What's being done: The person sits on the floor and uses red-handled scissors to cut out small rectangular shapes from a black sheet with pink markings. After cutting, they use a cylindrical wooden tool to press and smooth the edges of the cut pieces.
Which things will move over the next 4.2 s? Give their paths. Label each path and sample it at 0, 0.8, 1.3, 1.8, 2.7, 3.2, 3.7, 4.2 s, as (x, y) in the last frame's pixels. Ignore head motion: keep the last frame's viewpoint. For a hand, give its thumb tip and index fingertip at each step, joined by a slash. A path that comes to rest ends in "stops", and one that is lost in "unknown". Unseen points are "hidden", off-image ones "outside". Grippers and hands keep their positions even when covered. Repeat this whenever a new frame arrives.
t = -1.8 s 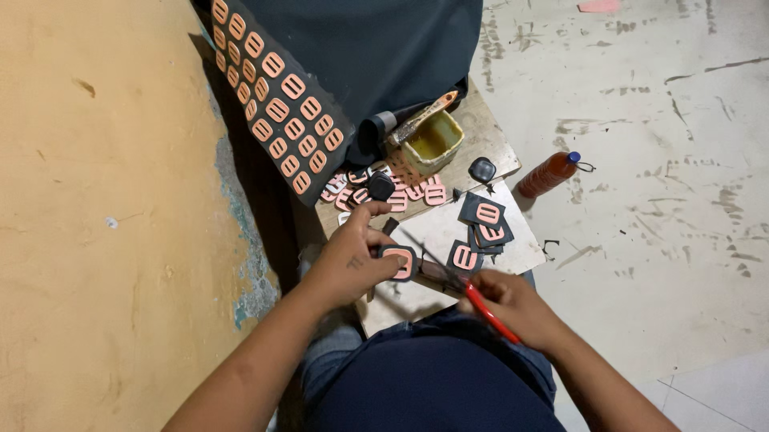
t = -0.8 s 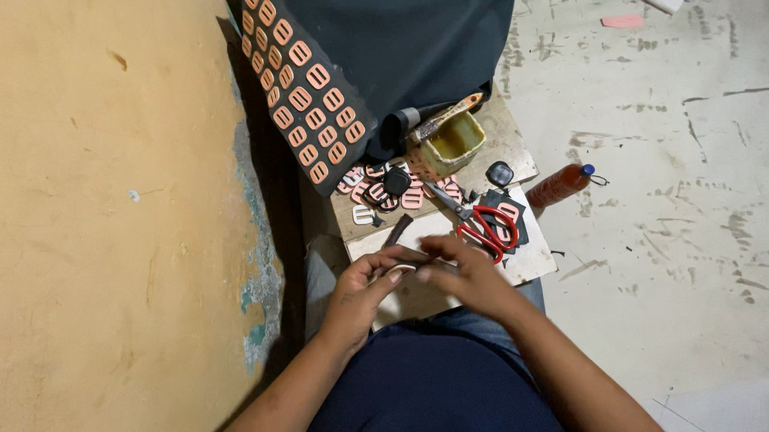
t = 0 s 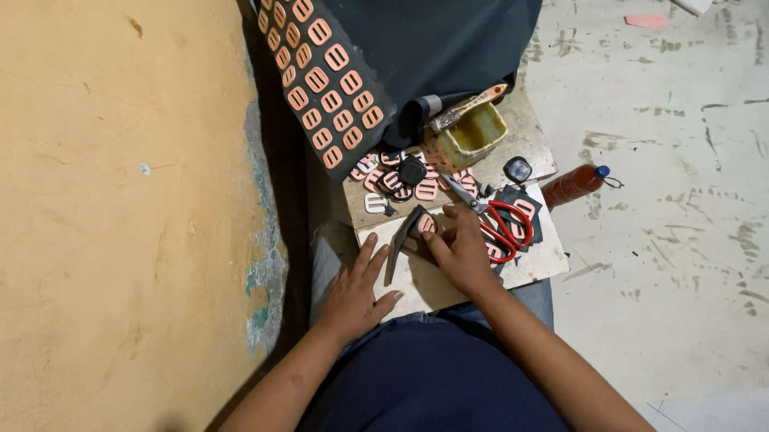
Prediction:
pink buckle on black backing: (523, 210) (523, 210) (523, 210) (523, 210) (523, 210) (523, 210) (525, 203) (528, 194)
left hand: (397, 296)/(383, 249) (404, 271)/(389, 228) (379, 263)/(372, 258) (382, 254)/(370, 219) (356, 270)/(365, 227) (380, 247)/(367, 225) (387, 274)/(368, 245) (402, 267)/(404, 267)
right hand: (428, 236)/(446, 211) (426, 237)/(436, 220) (424, 238)/(432, 232) (423, 238)/(430, 234) (422, 240)/(430, 235) (422, 238)/(426, 230) (516, 201)/(529, 189) (544, 194)/(546, 193)

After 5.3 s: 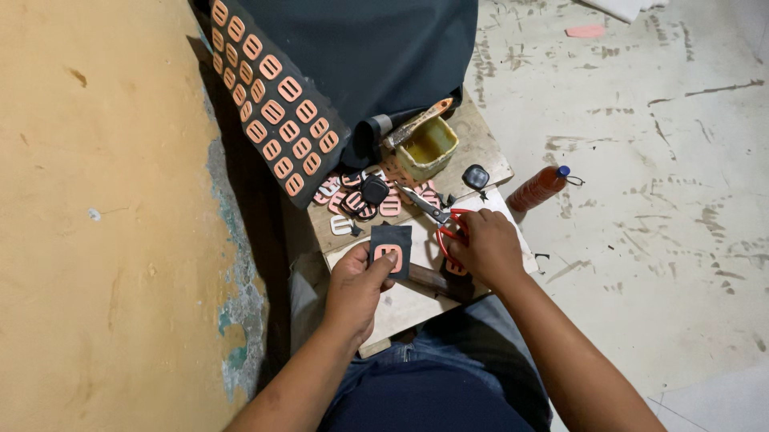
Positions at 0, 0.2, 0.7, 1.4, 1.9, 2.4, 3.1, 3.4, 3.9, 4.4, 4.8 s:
red-handled scissors: (446, 222) (444, 234) (438, 290) (438, 294) (450, 307) (458, 300) (450, 313) (447, 309) (455, 315) stops
pink buckle on black backing: (388, 256) (380, 250) (389, 252) (387, 250) (392, 263) (403, 258) (397, 272) (397, 275) (398, 280) (396, 282) (392, 274)
left hand: (393, 254)/(395, 248) (383, 248)/(389, 240) (390, 250)/(394, 247) (395, 249)/(394, 236) (395, 262)/(405, 258) (350, 251)/(338, 206) (406, 269)/(409, 281) (411, 274)/(413, 281) (407, 278)/(408, 287) (403, 279)/(405, 289) (398, 267)/(404, 265)
right hand: (451, 243)/(463, 224) (454, 254)/(448, 241) (434, 299)/(421, 294) (436, 304)/(430, 302) (448, 321)/(442, 308) (484, 307)/(448, 308) (448, 329)/(438, 312) (444, 326)/(435, 307) (454, 331)/(448, 324) (457, 331)/(450, 330) (451, 332)/(447, 329)

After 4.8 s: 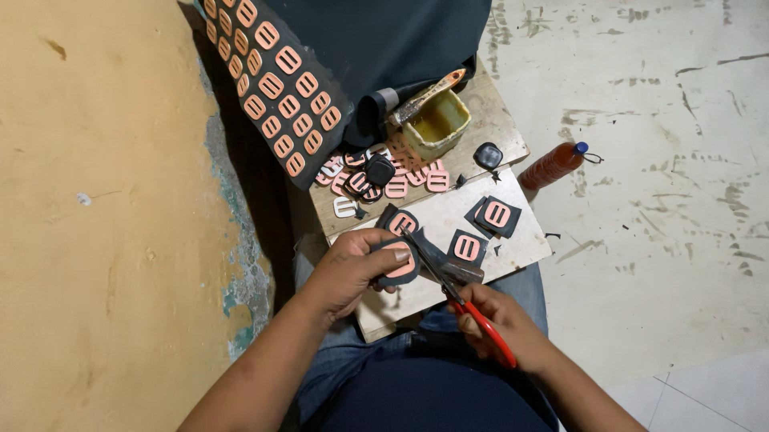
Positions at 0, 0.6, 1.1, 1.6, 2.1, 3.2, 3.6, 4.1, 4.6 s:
red-handled scissors: (459, 301) (450, 295) (449, 289) (468, 260) (456, 280) (467, 304) (474, 261) (459, 285) (453, 293)
pink buckle on black backing: (398, 260) (397, 258) (401, 261) (427, 285) (410, 257) (400, 272) (436, 297) (410, 261) (411, 261)
left hand: (404, 251)/(410, 249) (410, 254)/(411, 256) (413, 256)/(416, 259) (435, 288)/(437, 277) (416, 261)/(421, 255) (409, 274)/(415, 272) (445, 302)/(440, 287) (416, 259)/(420, 265) (415, 257)/(420, 262)
right hand: (458, 317)/(454, 314) (453, 312)/(439, 299) (448, 307)/(443, 295) (450, 305)/(454, 267) (446, 291)/(439, 277) (473, 323)/(469, 321) (451, 293)/(462, 270) (456, 303)/(446, 291) (452, 309)/(443, 302)

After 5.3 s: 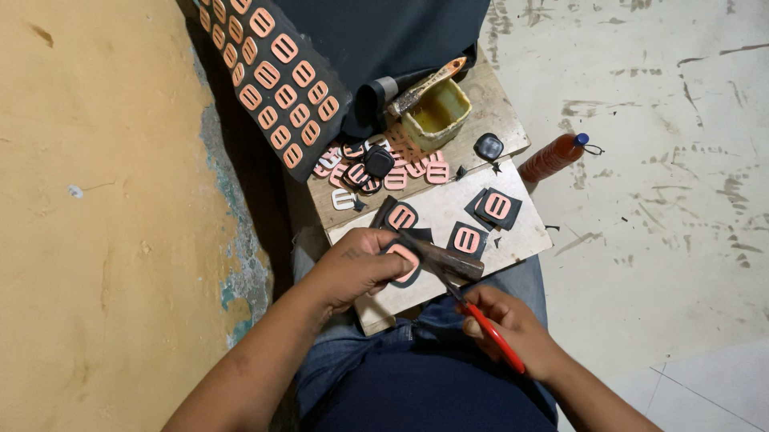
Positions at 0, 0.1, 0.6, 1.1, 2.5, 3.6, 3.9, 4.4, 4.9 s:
red-handled scissors: (465, 305) (465, 299) (455, 292) (453, 280) (452, 278) (472, 231) (496, 223) (495, 230) (476, 250)
pink buckle on black backing: (402, 264) (409, 255) (409, 261) (398, 252) (390, 253) (379, 198) (373, 187) stops
pink buckle on black backing: (467, 240) (467, 240) (467, 240) (467, 240) (467, 240) (467, 240) (467, 240) (463, 233) (419, 224)
left hand: (410, 264)/(416, 266) (412, 255)/(416, 250) (418, 257)/(424, 254) (407, 249)/(416, 245) (399, 249)/(405, 244) (373, 203)/(360, 179) (427, 233)/(432, 223) (457, 244)/(461, 227) (421, 216)/(421, 210)
right hand: (466, 322)/(462, 314) (465, 319)/(459, 307) (452, 311)/(443, 295) (453, 295)/(449, 289) (452, 292)/(449, 292) (458, 256)/(470, 233) (482, 241)/(508, 227) (478, 245)/(491, 228) (463, 261)/(465, 247)

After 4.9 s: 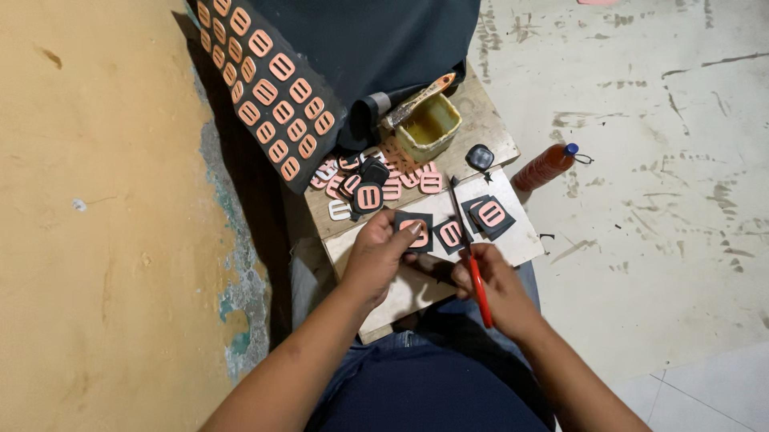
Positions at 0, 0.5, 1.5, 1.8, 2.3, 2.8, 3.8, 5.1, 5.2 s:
red-handled scissors: (471, 258) (445, 278) (446, 284) (454, 289) (461, 300) (449, 294) (460, 297) stops
pink buckle on black backing: (413, 233) (407, 243) (405, 249) (401, 250) (395, 260) (397, 235) (400, 261) (411, 266) (409, 266)
left hand: (416, 225)/(416, 219) (409, 236)/(416, 238) (407, 242)/(416, 245) (408, 244)/(413, 247) (406, 260)/(409, 263) (403, 232)/(409, 233) (409, 262)/(415, 260) (422, 263)/(426, 256) (419, 266)/(424, 258)
right hand: (458, 269)/(460, 255) (435, 291)/(426, 274) (440, 296)/(433, 284) (450, 304)/(445, 292) (459, 322)/(461, 316) (447, 308)/(437, 303) (460, 312)/(454, 307) (449, 308)/(443, 298) (452, 310)/(445, 299)

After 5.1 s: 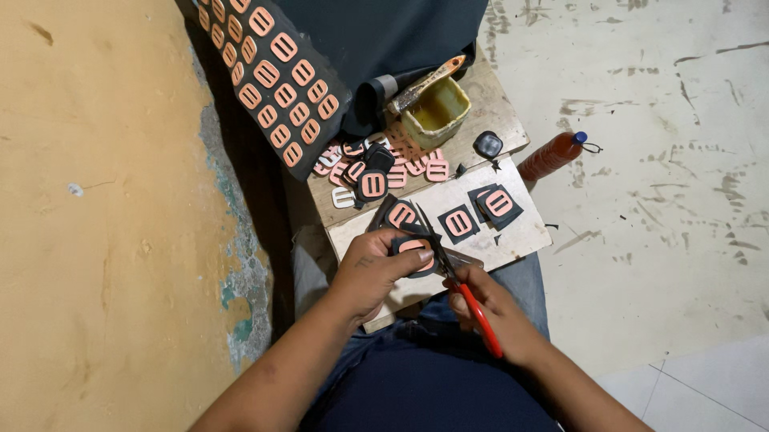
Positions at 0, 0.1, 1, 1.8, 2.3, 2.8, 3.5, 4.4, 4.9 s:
red-handled scissors: (458, 284) (460, 286) (462, 287) (462, 288) (465, 292) (488, 272) (510, 256) (477, 265) (466, 267)
pink buckle on black backing: (416, 256) (414, 256) (415, 250) (417, 263) (412, 264) (393, 218) (376, 183) stops
pink buckle on black backing: (458, 223) (458, 223) (458, 223) (458, 223) (458, 223) (458, 223) (464, 221) (428, 219) (437, 230)
left hand: (427, 253)/(431, 245) (424, 256)/(429, 247) (422, 252)/(429, 245) (426, 262)/(432, 250) (419, 265)/(428, 256) (399, 220)/(397, 204) (467, 235)/(468, 199) (436, 218)/(435, 217) (437, 223)/(446, 229)
right hand: (453, 299)/(447, 288) (456, 301)/(449, 290) (460, 300)/(453, 290) (456, 304)/(451, 291) (463, 310)/(458, 300) (484, 280)/(484, 288) (503, 264)/(495, 266) (475, 275)/(462, 276) (458, 279)/(451, 272)

